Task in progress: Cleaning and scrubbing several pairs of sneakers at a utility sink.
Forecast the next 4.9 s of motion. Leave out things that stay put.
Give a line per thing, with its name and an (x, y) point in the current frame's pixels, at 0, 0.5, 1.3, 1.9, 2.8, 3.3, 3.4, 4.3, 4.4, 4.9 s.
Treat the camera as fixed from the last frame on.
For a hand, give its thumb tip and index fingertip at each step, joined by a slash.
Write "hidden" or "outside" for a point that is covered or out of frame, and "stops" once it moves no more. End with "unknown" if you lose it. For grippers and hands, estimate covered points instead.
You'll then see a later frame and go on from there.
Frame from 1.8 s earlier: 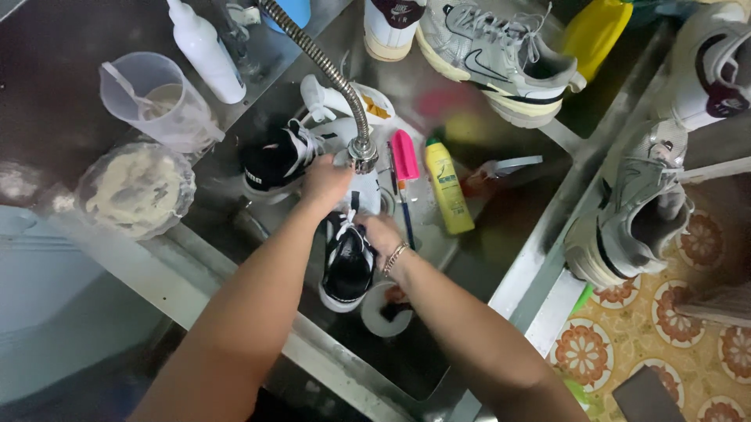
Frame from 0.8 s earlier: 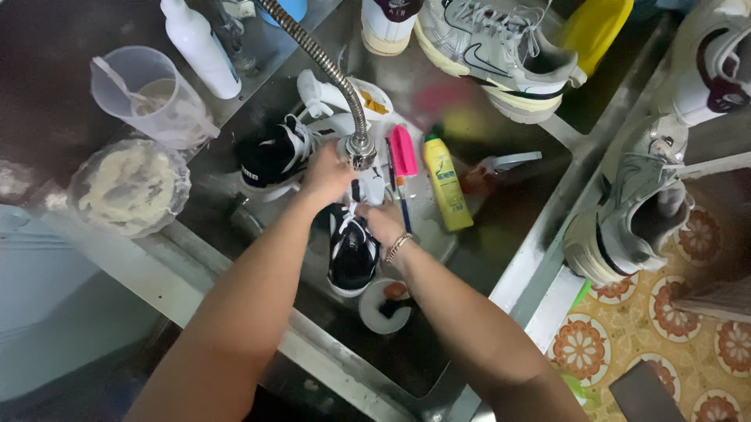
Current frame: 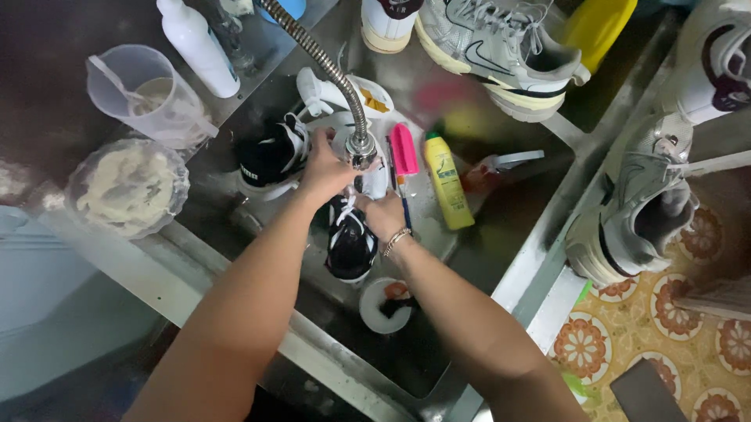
black and white Puma sneaker: (356, 211) (355, 206) (354, 193) (362, 179) (412, 151) (449, 151) (467, 158) (494, 298) (473, 300) (409, 366)
left hand: (376, 162)/(335, 132) (355, 162)/(348, 133) (360, 145)/(347, 119) (355, 162)/(340, 147) (357, 184)/(353, 193) (380, 197)/(390, 187) (387, 219)/(396, 197) (407, 238)/(419, 233) (412, 231)/(418, 239) (399, 221)/(406, 209)
right hand: (355, 197)/(363, 191) (354, 192)/(355, 187) (346, 204)/(361, 183) (347, 190)/(363, 172) (394, 157)/(423, 155) (425, 156)/(464, 149) (436, 162)/(480, 154) (452, 248)/(522, 251) (440, 259)/(507, 262) (401, 369)/(427, 332)

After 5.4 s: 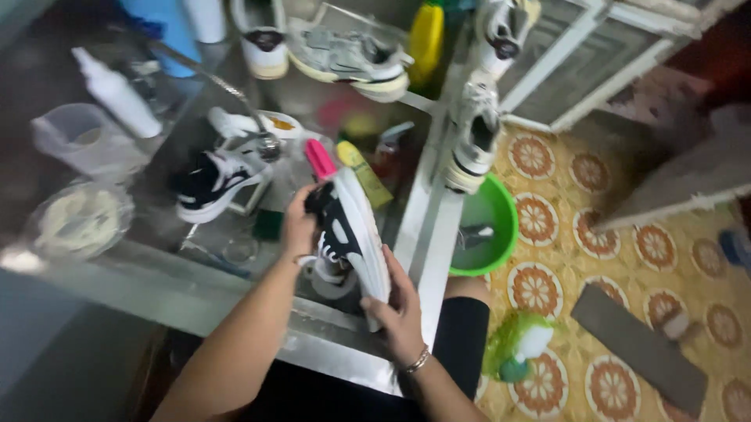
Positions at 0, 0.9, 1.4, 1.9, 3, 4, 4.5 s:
black and white Puma sneaker: (350, 240) (533, 295) (472, 214) (472, 214) (472, 214) (472, 214) hidden
black and white Puma sneaker: (221, 179) (221, 179) (223, 175) (222, 168) (279, 197) (286, 199) (299, 197)
black scrub brush: (353, 264) (353, 264) (353, 264) (353, 264) (335, 258) (336, 186) (348, 186)
left hand: (315, 214)/(324, 185) (289, 218)/(290, 201) (226, 216)/(212, 180) (231, 178)/(201, 164) (273, 196)/(263, 194) (290, 199)/(288, 190) (257, 213)/(269, 221)
right hand: (364, 303)/(384, 248) (534, 308)/(522, 300) (478, 278)/(479, 261) (504, 316)/(510, 308) (356, 268)/(354, 261) (302, 212)/(310, 219) (323, 209)/(316, 212)

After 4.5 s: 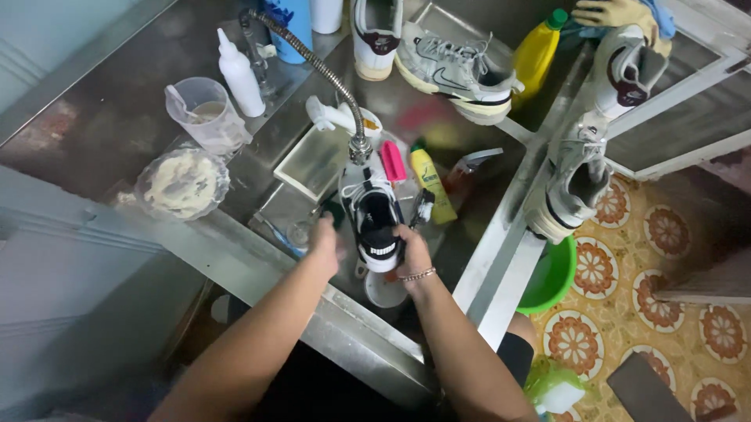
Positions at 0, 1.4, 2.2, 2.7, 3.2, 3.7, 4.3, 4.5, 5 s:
black and white Puma sneaker: (371, 209) (337, 163) (330, 189) (394, 219) (399, 199) (426, 229) (407, 204) (422, 215) (399, 199)
black scrub brush: (422, 211) (384, 281) (443, 246) (421, 256) (419, 278) (466, 286) (422, 279) (437, 286) (421, 291)
left hand: (330, 215)/(337, 224) (364, 212)/(313, 176) (300, 201)/(328, 181) (361, 214)/(386, 209) (360, 188)/(395, 180) (391, 211)/(419, 212) (370, 199)/(394, 189) (386, 200)/(409, 199) (363, 193)/(392, 179)
right hand: (395, 229)/(385, 229) (402, 288)/(408, 281) (471, 288)/(467, 268) (417, 252)/(424, 249) (427, 300)/(427, 292) (455, 274)/(461, 282) (431, 300)/(433, 294) (426, 282)/(428, 285) (427, 307)/(429, 295)

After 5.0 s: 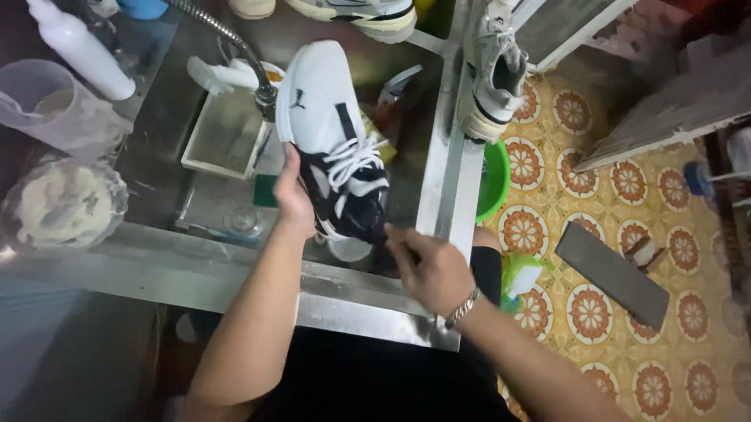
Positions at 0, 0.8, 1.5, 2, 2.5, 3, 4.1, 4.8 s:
black and white Puma sneaker: (331, 143) (361, 181) (369, 185) (351, 173) (363, 176) (364, 173) (363, 168) (315, 152)
black scrub brush: (381, 232) (407, 217) (377, 267) (376, 254) (393, 232) (390, 242) (379, 229) (433, 215)
left hand: (288, 146)/(317, 125) (327, 168)/(351, 175) (332, 186)/(342, 192) (309, 179)/(321, 177) (321, 170)/(341, 158) (319, 167)/(339, 153) (319, 158)/(350, 151) (265, 145)/(314, 132)
right hand: (391, 245)/(389, 233) (419, 228)/(419, 223) (395, 283)/(390, 283) (388, 273)/(383, 268) (408, 236)/(407, 230) (395, 243)/(401, 245) (386, 233)/(390, 232) (473, 251)/(465, 238)

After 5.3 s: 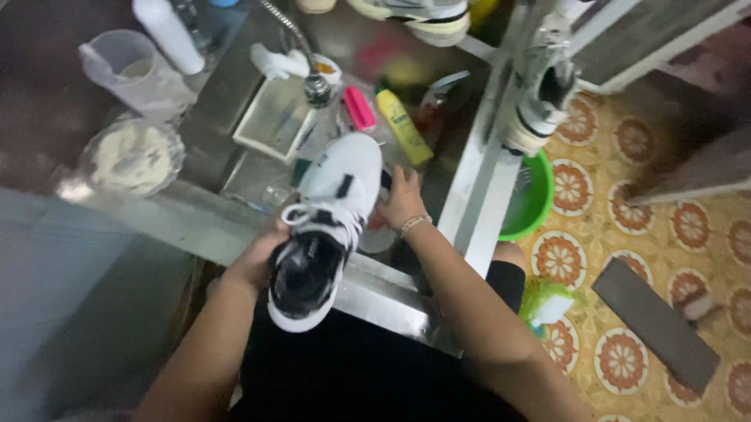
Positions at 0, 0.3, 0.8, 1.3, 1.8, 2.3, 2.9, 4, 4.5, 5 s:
black and white Puma sneaker: (325, 225) (323, 270) (298, 256) (309, 269) (302, 292) (288, 298) (285, 278) (354, 269) (334, 278) (351, 275)
black scrub brush: (385, 182) (352, 172) stops
white and orange brush: (375, 220) (381, 219) (390, 216) (419, 176) (203, 164) (125, 160) (250, 154) (443, 253) (451, 242) (453, 236)
left hand: (284, 218)/(309, 197) (309, 317)/(305, 212) (277, 268)/(296, 209) (255, 283)/(245, 281) (314, 267)/(338, 265) (303, 250)/(329, 253) (252, 244)/(303, 229) (388, 282)/(396, 263) (369, 317)/(377, 317) (398, 320)/(399, 273)
right hand: (376, 198)/(392, 162) (364, 226)/(362, 209) (387, 225)/(395, 219) (424, 180)/(428, 174) (229, 160)/(242, 147) (141, 161)/(163, 147) (285, 143)/(271, 170) (440, 262)/(445, 252) (435, 256)/(438, 243) (439, 247)/(443, 239)

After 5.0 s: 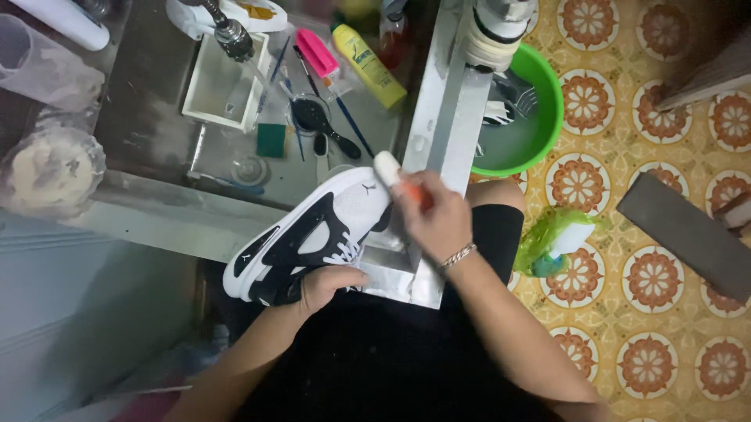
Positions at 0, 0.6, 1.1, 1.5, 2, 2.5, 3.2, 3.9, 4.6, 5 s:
black and white Puma sneaker: (307, 238) (310, 237) (309, 240) (302, 229) (326, 239) (327, 238) (330, 235) (327, 237) (326, 235) (326, 227)
white and orange brush: (402, 184) (405, 187) (408, 199) (374, 213) (414, 195) (413, 197) (380, 236) (412, 201) (387, 232) (411, 201)
left hand: (363, 279)/(362, 229) (364, 276)/(369, 229) (358, 277)/(359, 222) (336, 267)/(346, 256) (313, 254)/(336, 224) (341, 222)/(349, 214) (342, 216)/(351, 211) (340, 208)/(355, 200) (335, 207)/(353, 198) (335, 202)/(352, 195)
right hand: (390, 198)/(397, 188) (391, 203)/(399, 194) (395, 210)/(405, 200) (380, 217)/(388, 207) (398, 214)/(405, 198) (400, 213)/(407, 197) (398, 235)/(396, 214) (407, 219)/(408, 205) (395, 234)/(398, 216) (401, 222)/(405, 206)

